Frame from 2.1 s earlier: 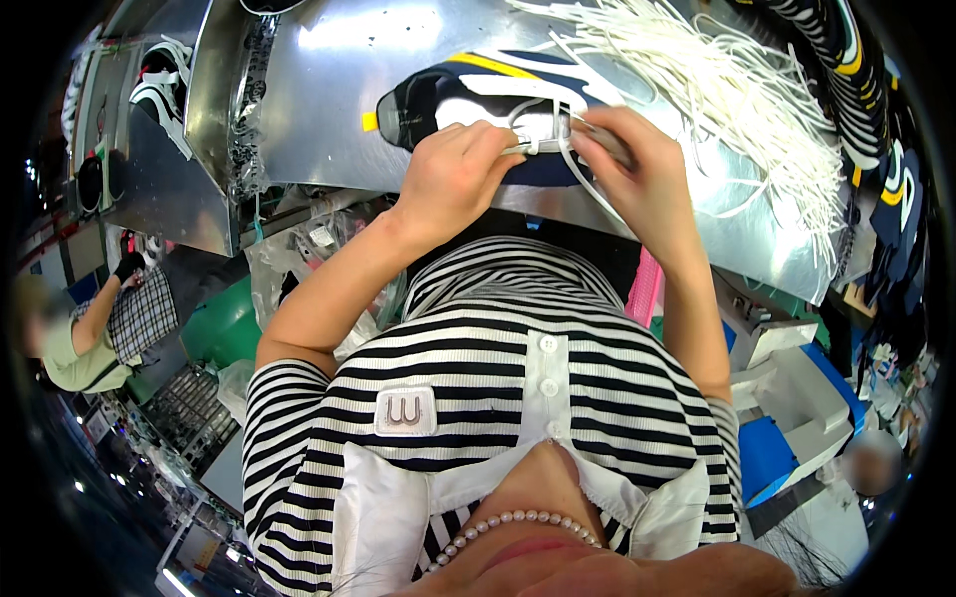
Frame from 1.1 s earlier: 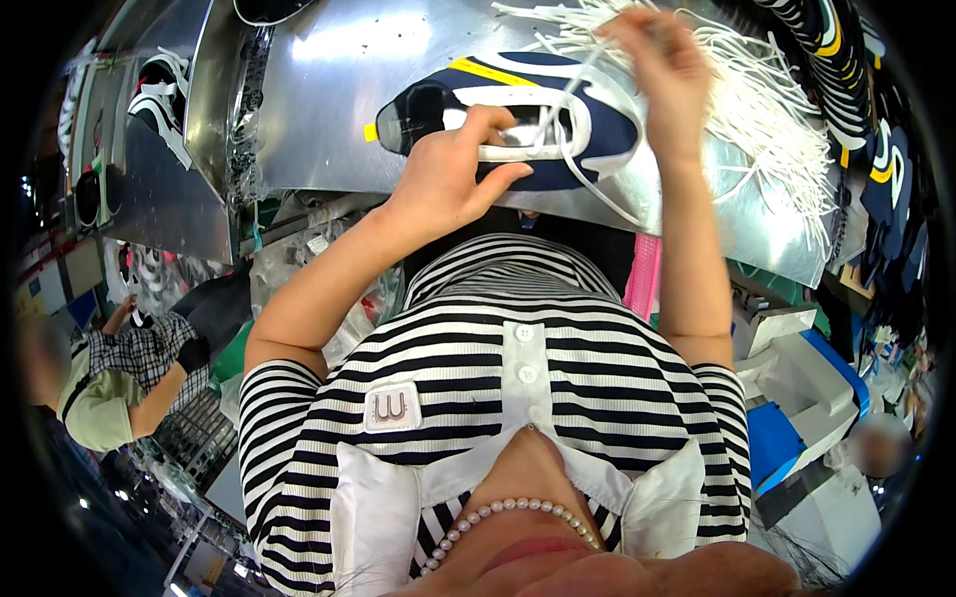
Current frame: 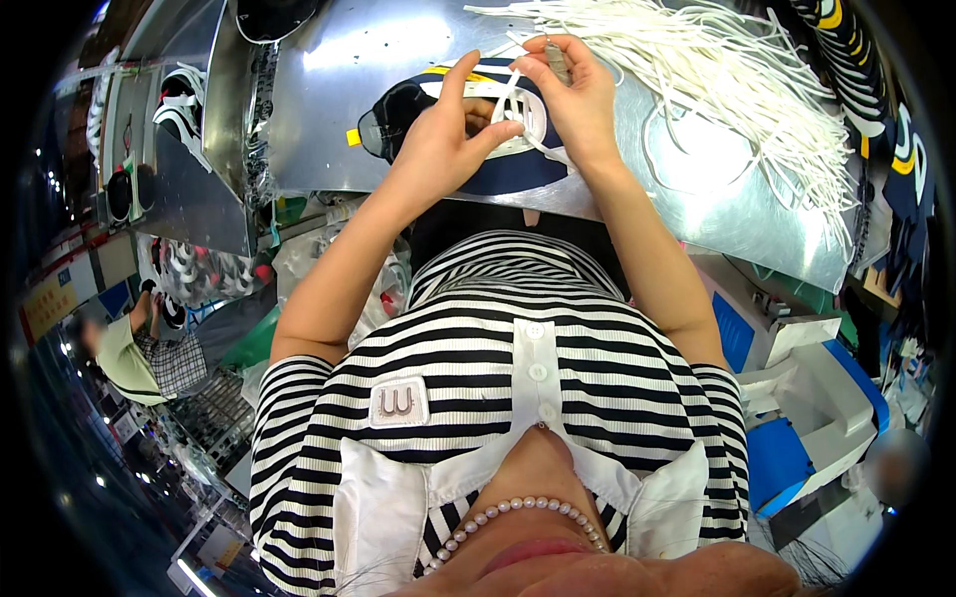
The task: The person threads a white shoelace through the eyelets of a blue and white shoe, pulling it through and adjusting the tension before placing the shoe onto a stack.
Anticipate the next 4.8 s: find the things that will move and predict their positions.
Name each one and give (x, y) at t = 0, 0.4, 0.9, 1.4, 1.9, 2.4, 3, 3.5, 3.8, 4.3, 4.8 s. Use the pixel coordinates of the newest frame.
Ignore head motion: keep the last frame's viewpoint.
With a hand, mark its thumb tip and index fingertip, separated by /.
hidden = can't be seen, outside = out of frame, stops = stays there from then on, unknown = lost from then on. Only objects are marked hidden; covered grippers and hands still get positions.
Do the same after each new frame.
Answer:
blue and white shoe upper with yellow stripe: (490, 125) (468, 131) (459, 132) (469, 129) (476, 126) (457, 81) (445, 66) (460, 69) (478, 93) stops
white shoelace: (517, 107) (488, 128) (490, 139) (483, 138) (516, 129) (505, 114) (500, 80) (499, 93) (509, 104) (516, 92) (524, 96)
small lacing hook tool: (556, 61) (508, 78) (521, 119) (547, 104) (572, 92) (564, 107) (552, 131) (528, 216) (559, 89) (553, 84) (528, 132)
left hand: (511, 128)/(472, 62) (468, 105)/(458, 80) (472, 119)/(457, 84) (464, 132)/(468, 79) (442, 115)/(455, 84) (470, 114)/(457, 94) (465, 123)/(462, 98) (467, 109)/(468, 83) (488, 118)/(490, 101) (499, 125)/(485, 105) (502, 125)/(482, 109)
right hand: (519, 63)/(525, 50) (473, 91)/(472, 77) (503, 124)/(514, 110) (477, 107)/(496, 86) (536, 93)/(561, 87) (534, 243)/(531, 223) (514, 144)/(507, 146) (491, 223)/(482, 224) (524, 88)/(523, 75) (526, 92)/(542, 71) (528, 138)/(545, 123)

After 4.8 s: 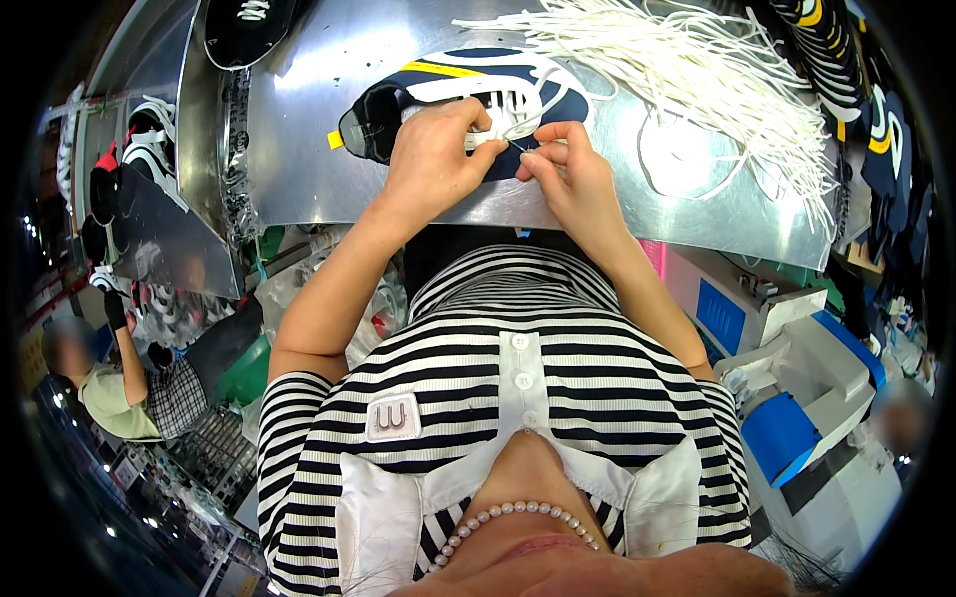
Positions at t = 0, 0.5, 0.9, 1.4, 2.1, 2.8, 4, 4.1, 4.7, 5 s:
blue and white shoe upper with yellow stripe: (469, 112) (455, 138) (460, 147) (480, 152) (464, 153) (457, 154) (473, 143) (469, 155) stops
white shoelace: (520, 113) (497, 169) (488, 175) (490, 172) (494, 166) (498, 166) (500, 154) (497, 163) (493, 155) (479, 155)
small lacing hook tool: (526, 151) (573, 189) (506, 142) (516, 132) (532, 115) (508, 141) (550, 109) (551, 114) (553, 144) (502, 145)
left hand: (500, 145)/(479, 129) (477, 180)/(470, 168) (477, 181)/(477, 178) (491, 197)/(496, 177) (468, 124)/(457, 102) (481, 149)/(458, 108) (465, 136)/(456, 94) (474, 141)/(454, 87) (477, 151)/(471, 90) (471, 146)/(474, 101)
right hand: (527, 157)/(542, 140) (539, 195)/(552, 172) (501, 163)/(493, 149) unknown

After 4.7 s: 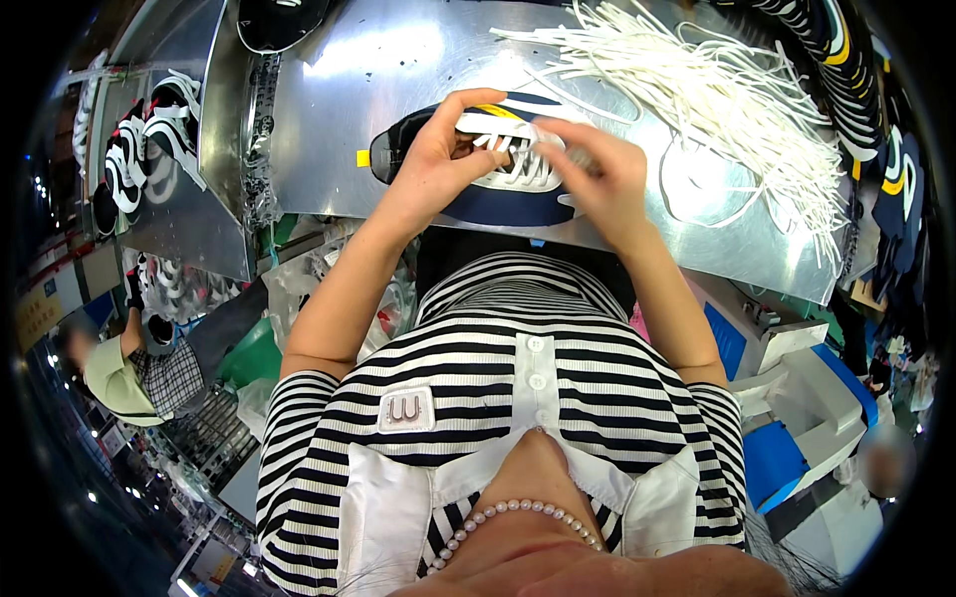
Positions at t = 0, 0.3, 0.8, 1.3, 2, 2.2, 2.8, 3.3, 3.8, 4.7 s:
blue and white shoe upper with yellow stripe: (493, 155) (491, 157) (500, 136) (489, 138) (486, 136) (491, 136) (487, 138) (492, 138) (506, 157) (483, 156)
white shoelace: (520, 164) (505, 163) (525, 142) (516, 143) (519, 144) (526, 143) (518, 140) (528, 144) (544, 166) (523, 137)
small lacing hook tool: (580, 160) (529, 156) (547, 199) (559, 165) (548, 178) (542, 185) (547, 169) (532, 180) (564, 153) (621, 107)
left hand: (505, 159)/(504, 98) (500, 154)/(505, 109) (500, 115)/(494, 80) (489, 171)/(483, 151) (493, 173)/(485, 153) (492, 170)/(488, 154) (504, 175)/(490, 153) (508, 192)/(501, 166) (512, 209)/(514, 185) (426, 202)/(445, 162)
right hand: (546, 146)/(538, 121) (521, 156)/(512, 139) (514, 199)/(511, 184) (515, 161)/(518, 164) (516, 175)/(527, 168) (513, 184)/(522, 179) (519, 168)/(532, 156) (524, 184)/(536, 179) (576, 133)/(576, 120) (624, 71)/(606, 67)

